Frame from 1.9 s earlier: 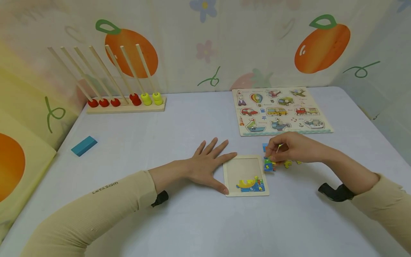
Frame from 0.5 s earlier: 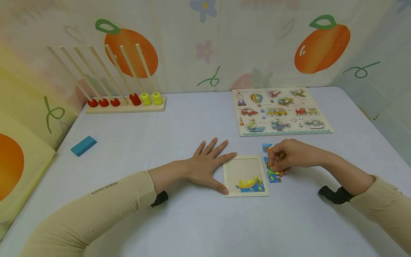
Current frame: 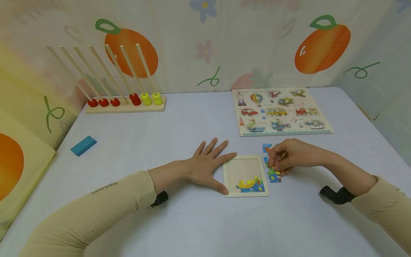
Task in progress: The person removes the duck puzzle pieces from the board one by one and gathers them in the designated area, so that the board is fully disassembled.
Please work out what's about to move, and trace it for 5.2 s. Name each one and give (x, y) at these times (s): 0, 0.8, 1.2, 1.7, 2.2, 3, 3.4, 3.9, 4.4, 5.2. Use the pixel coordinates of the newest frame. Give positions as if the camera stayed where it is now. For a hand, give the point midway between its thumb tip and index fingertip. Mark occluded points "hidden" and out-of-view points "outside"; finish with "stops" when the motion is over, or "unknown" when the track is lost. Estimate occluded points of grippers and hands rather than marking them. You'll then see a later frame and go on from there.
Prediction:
right hand: (268, 169) (263, 167) (252, 173) (243, 183) (241, 187) (240, 187) (240, 187) (240, 187) (240, 185) (242, 177)

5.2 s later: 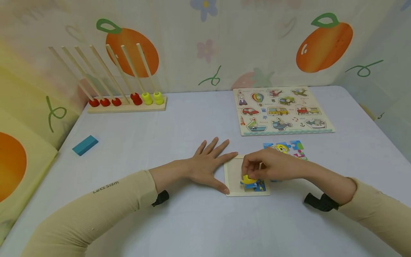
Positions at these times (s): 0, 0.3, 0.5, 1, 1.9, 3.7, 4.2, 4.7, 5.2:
yellow duck body puzzle piece: (249, 181) (255, 177) (260, 175) (274, 169) (292, 170) (292, 176) stops
right hand: (243, 176) (249, 172) (254, 170) (268, 165) (285, 166) (270, 171) (259, 177) (253, 181) (252, 184)

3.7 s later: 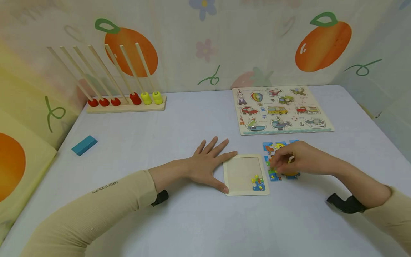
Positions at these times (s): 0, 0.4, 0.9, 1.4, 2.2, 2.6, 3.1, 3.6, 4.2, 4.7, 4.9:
blue and yellow corner puzzle piece: (258, 183) (258, 183) (258, 183) (258, 184) (258, 184) (258, 184) (258, 184) (259, 183) (264, 175) (278, 163) (283, 161)
right hand: (270, 171) (258, 177) (253, 180) (252, 183) (252, 184) (252, 185) (252, 185) (252, 183) (257, 172) (272, 162) (277, 159)

